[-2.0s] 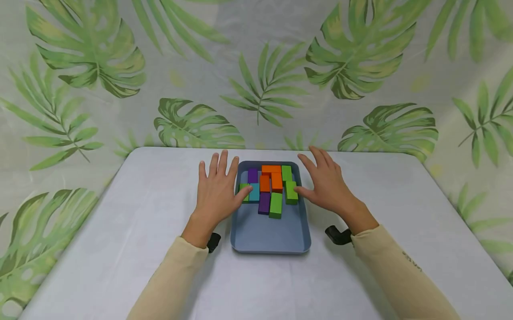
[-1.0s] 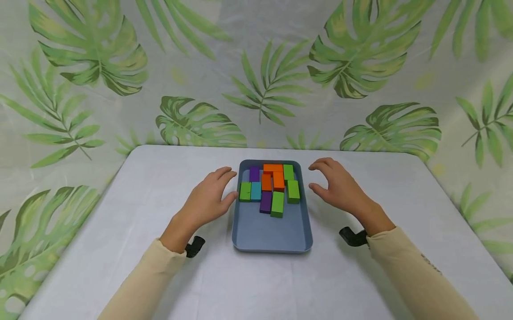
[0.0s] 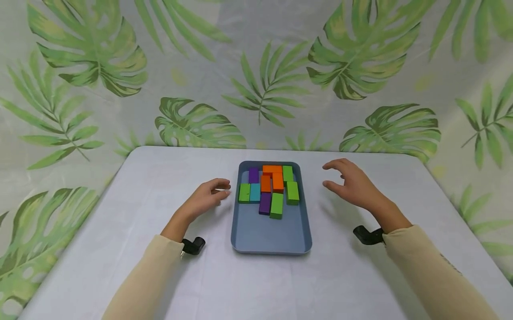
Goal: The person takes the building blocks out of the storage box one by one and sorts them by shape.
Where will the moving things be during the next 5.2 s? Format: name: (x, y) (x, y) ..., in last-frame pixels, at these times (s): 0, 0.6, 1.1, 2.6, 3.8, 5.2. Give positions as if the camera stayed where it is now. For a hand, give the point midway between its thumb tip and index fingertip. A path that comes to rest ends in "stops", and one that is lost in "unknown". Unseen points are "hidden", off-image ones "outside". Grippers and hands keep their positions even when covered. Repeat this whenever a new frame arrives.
green rectangular block: (277, 205) (277, 205) (277, 205) (277, 205) (276, 205) (282, 191)
right hand: (327, 176) (323, 174) (313, 176) (294, 181) (276, 201) (281, 190)

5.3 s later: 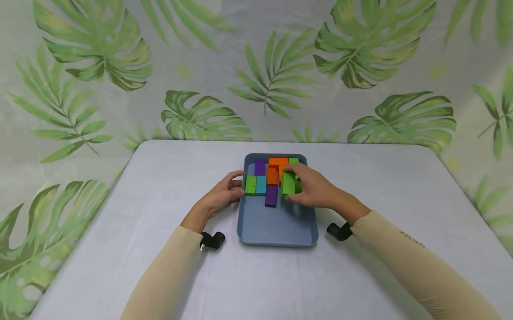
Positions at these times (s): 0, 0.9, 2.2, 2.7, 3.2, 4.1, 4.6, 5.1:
green rectangular block: (289, 184) (311, 168) (322, 170) (320, 171) (317, 172) stops
right hand: (287, 183) (310, 168) (322, 169) (320, 171) (317, 171) (315, 173) (315, 170) (310, 165)

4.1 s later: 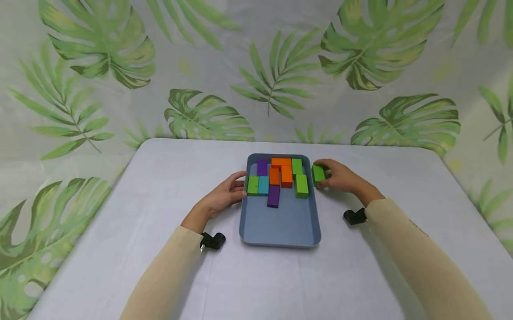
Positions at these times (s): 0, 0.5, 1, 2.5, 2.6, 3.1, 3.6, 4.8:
green rectangular block: (301, 186) (301, 186) (301, 186) (301, 186) (301, 186) (301, 188) (300, 195) (293, 192)
right hand: (318, 174) (318, 171) (313, 166) (297, 182) (297, 183) (300, 189) (297, 196) (293, 190)

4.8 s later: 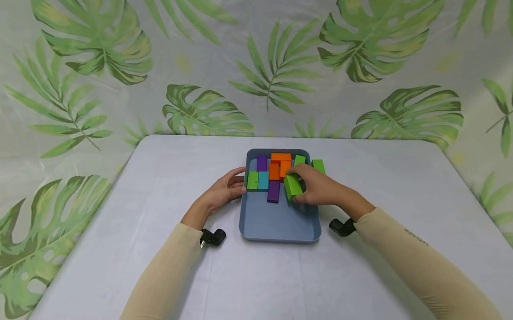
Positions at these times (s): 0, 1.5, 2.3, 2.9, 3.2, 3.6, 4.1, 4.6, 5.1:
green rectangular block: (293, 188) (326, 170) (341, 164) (338, 166) (336, 167) (333, 167) stops
right hand: (292, 185) (323, 170) (339, 164) (336, 166) (334, 167) (331, 167) stops

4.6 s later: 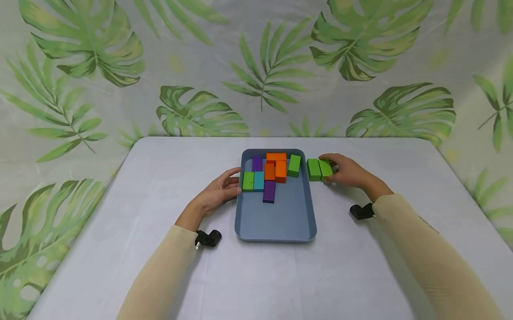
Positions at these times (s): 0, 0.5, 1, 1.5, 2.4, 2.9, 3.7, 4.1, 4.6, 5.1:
right hand: (324, 169) (323, 169) (323, 156) (312, 155) (297, 162) (295, 166) (298, 173) (296, 170) (292, 166) (300, 161)

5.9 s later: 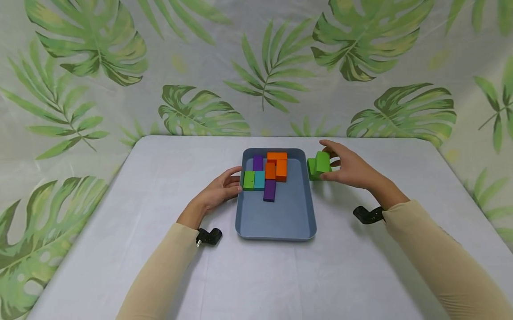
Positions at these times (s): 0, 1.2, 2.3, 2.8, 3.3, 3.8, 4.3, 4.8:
green rectangular block: (322, 163) (345, 162) (337, 167) (336, 168) (336, 167) (336, 172) stops
right hand: (322, 160) (345, 162) (337, 167) (335, 167) (336, 164) (338, 151) (317, 147) (297, 151)

